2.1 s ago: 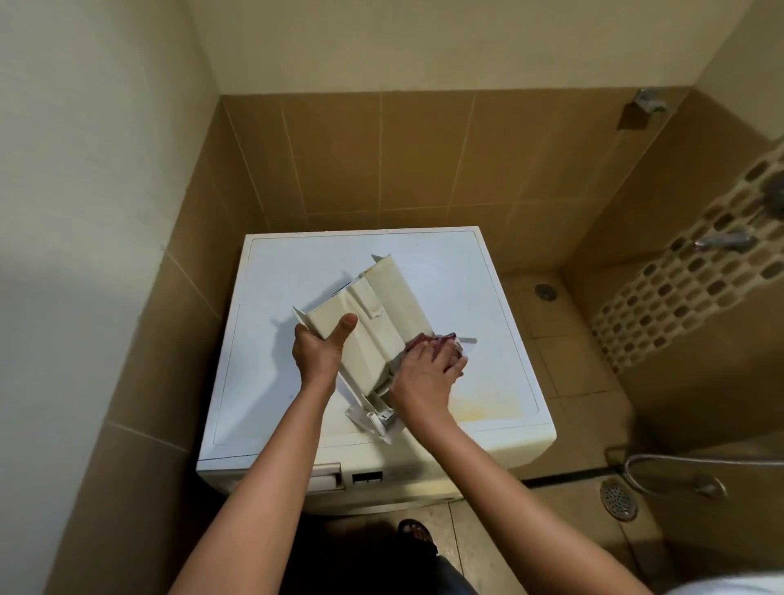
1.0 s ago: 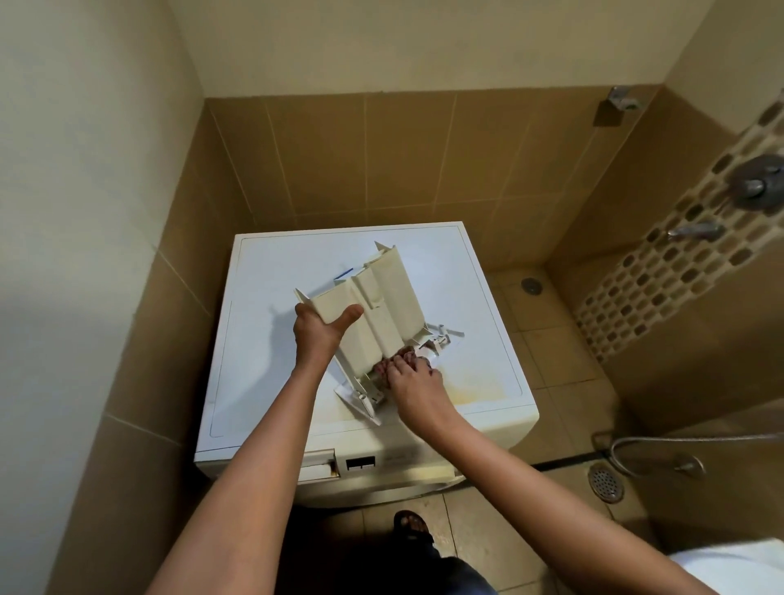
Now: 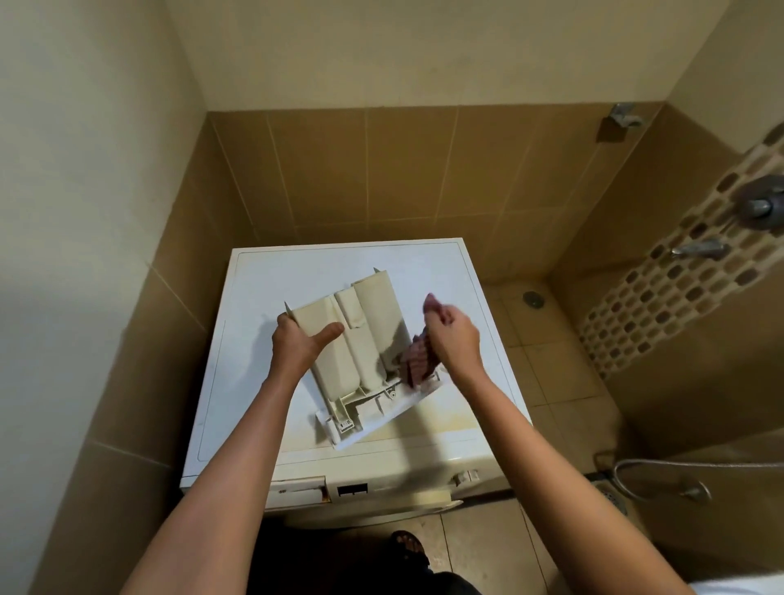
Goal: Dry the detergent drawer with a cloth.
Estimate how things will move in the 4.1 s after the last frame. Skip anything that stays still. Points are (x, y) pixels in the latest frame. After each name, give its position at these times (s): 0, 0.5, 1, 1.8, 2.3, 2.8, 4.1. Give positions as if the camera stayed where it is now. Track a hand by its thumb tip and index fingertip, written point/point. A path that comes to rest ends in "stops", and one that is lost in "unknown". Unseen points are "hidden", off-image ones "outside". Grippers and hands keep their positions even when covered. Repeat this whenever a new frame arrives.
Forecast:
white plastic detergent drawer: (358, 350) (358, 356) (358, 352) (360, 333) (353, 311) (361, 294) (350, 321)
red striped cloth: (421, 350) (378, 275) (401, 344) (399, 348) (391, 311) (371, 245) (350, 281)
left hand: (340, 325)/(297, 319) (346, 326)/(306, 317) (339, 325)/(301, 325) (328, 275)/(321, 277) (324, 294)/(320, 277) (326, 304)/(326, 298) (341, 294)/(354, 307)
right hand: (432, 305)/(425, 323) (367, 304)/(370, 268) (409, 305)/(393, 320) (419, 304)/(403, 300) (407, 279)/(408, 251) (364, 274)/(370, 231) (347, 289)/(348, 268)

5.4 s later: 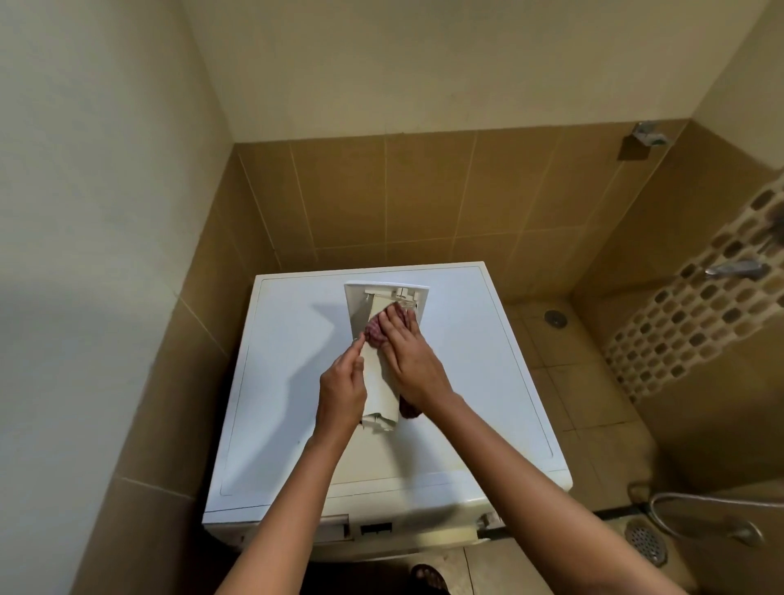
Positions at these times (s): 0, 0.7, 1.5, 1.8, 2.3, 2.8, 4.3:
white plastic detergent drawer: (381, 356) (377, 358) (382, 351) (378, 352) (377, 339) (377, 334) (383, 349)
red striped cloth: (383, 326) (377, 315) (382, 397) (397, 393) (406, 362) (400, 357) (398, 288)
left hand: (358, 359)/(360, 334) (348, 351)/(357, 331) (358, 348)/(358, 331) (357, 348)/(354, 329) (405, 388)/(385, 339) (409, 414)/(385, 339) (405, 412)/(381, 345)
right hand: (383, 337)/(386, 309) (379, 321)/(377, 299) (393, 403)/(373, 389) (396, 356)/(390, 331) (405, 327)/(393, 313) (399, 333)/(389, 316) (393, 267)/(378, 263)

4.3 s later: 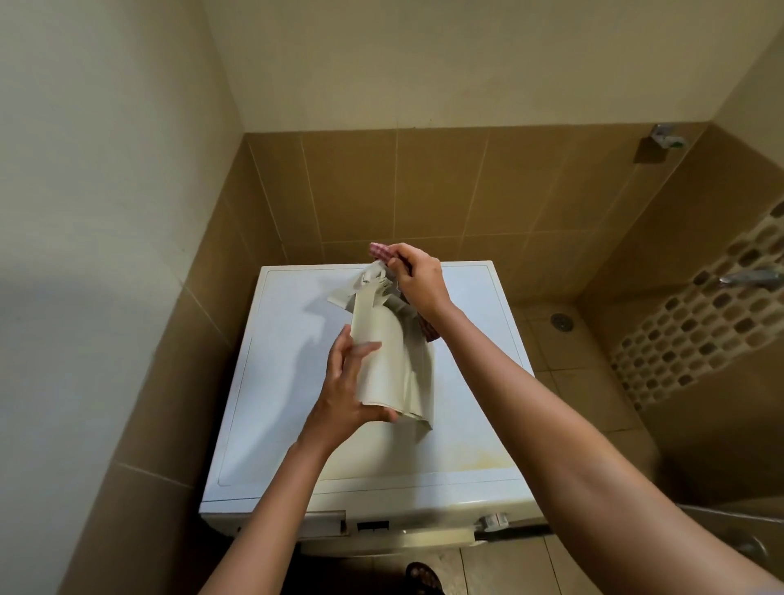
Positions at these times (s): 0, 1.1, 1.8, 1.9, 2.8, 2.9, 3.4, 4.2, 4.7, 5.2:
white plastic detergent drawer: (387, 346) (377, 321) (358, 327) (364, 331) (384, 348) (386, 346) (374, 330) (367, 322) (380, 326) (372, 333)
red striped cloth: (404, 285) (429, 311) (387, 297) (383, 287) (456, 340) (460, 340) (441, 352) (425, 377) (334, 436) (448, 355)
left hand: (406, 410)/(385, 341) (370, 343)/(348, 324) (345, 339)/(337, 330) (352, 351)/(344, 342) (349, 361)/(344, 344) (339, 352)/(337, 334) (304, 314)/(323, 319) (305, 319)/(314, 325) (317, 326)/(325, 337) (309, 327)/(314, 334)
right hand: (400, 263)/(385, 258) (434, 278)/(420, 273) (398, 307)/(382, 280) (394, 291)/(380, 264) (446, 270)/(426, 269) (454, 270)/(433, 268) (461, 273)/(440, 270) (432, 336)/(446, 336) (332, 385)/(347, 392) (448, 337)/(457, 346)

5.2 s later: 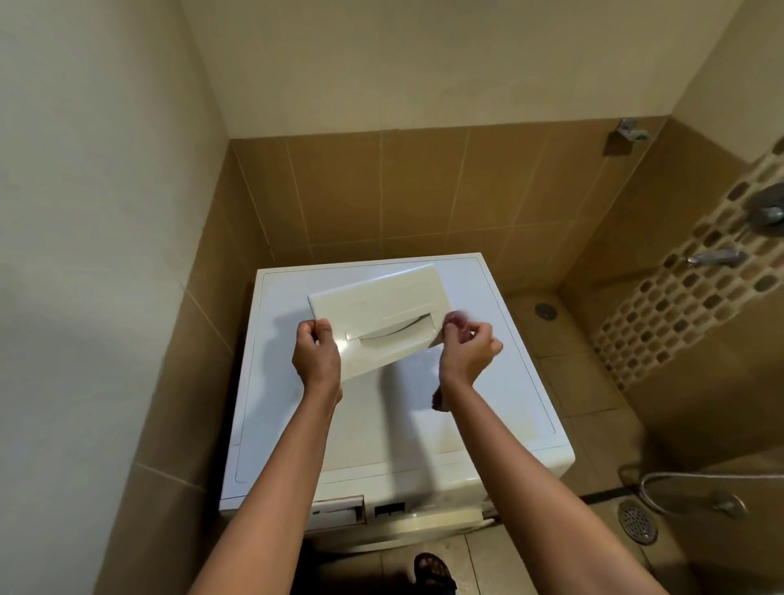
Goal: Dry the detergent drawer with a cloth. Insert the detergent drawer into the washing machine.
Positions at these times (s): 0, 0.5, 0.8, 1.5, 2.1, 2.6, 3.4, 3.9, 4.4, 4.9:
white plastic detergent drawer: (380, 321) (382, 324) (393, 331) (378, 332) (372, 344) (372, 370) outside outside outside outside
red striped cloth: (453, 337) (399, 361) (391, 356) (474, 373) (461, 380) (459, 397) stops
left hand: (320, 318)/(324, 325) (318, 319)/(323, 326) (334, 319)/(338, 330) (312, 326)/(320, 331) (308, 335)/(316, 343) (294, 367)/(301, 378) outside outside outside outside
right hand: (451, 321)/(460, 329) (392, 364)/(385, 358) (387, 352)/(380, 352) (490, 348)/(486, 347) (475, 341)/(468, 351) (444, 331)/(421, 345) outside outside outside outside

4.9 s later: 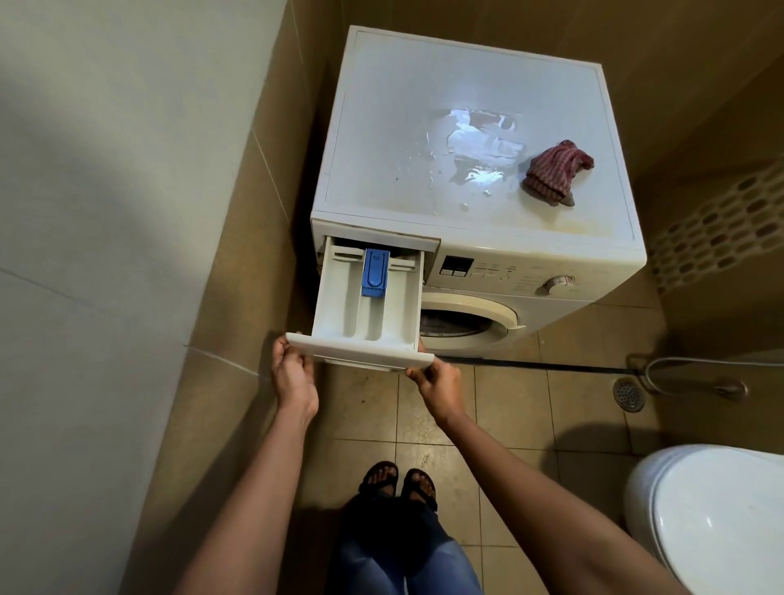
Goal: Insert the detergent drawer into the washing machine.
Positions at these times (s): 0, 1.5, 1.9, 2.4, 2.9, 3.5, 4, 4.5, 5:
left hand: (298, 347)/(296, 331) (297, 345)/(294, 329) (299, 344)/(298, 329) (305, 349)/(304, 332) (298, 338)/(295, 324) (300, 344)/(298, 328) (297, 345)/(296, 330) (301, 344)/(298, 329) (304, 319)/(302, 304)
right hand: (408, 373)/(412, 354) (409, 372)/(415, 348) (411, 373)/(422, 345) (414, 373)/(426, 344) (407, 371)/(416, 346) (411, 373)/(413, 355) (409, 372)/(414, 344) (412, 369)/(417, 345) (417, 342)/(420, 325)

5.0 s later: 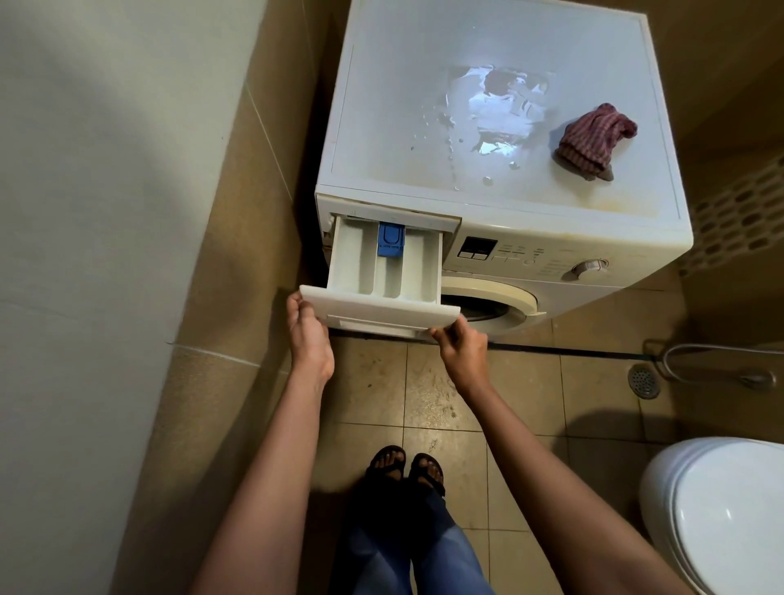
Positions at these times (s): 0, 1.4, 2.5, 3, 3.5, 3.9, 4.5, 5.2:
white plastic detergent drawer: (383, 280) (385, 239) (386, 234) (385, 256) (382, 277) (383, 283) (380, 275) (385, 237)
left hand: (309, 306)/(307, 290) (329, 210)/(315, 225) (376, 203)/(374, 226) (369, 244)/(360, 267) (363, 279)/(353, 299) (365, 292)/(356, 309) (358, 282)/(351, 297) (369, 205)/(360, 237)
right hand: (433, 332)/(437, 313) (428, 246)/(445, 258) (435, 233)/(401, 243) (446, 280)/(444, 296) (486, 253)/(494, 207) (490, 247)/(491, 202) (489, 247)/(493, 199) (498, 243)/(492, 201)

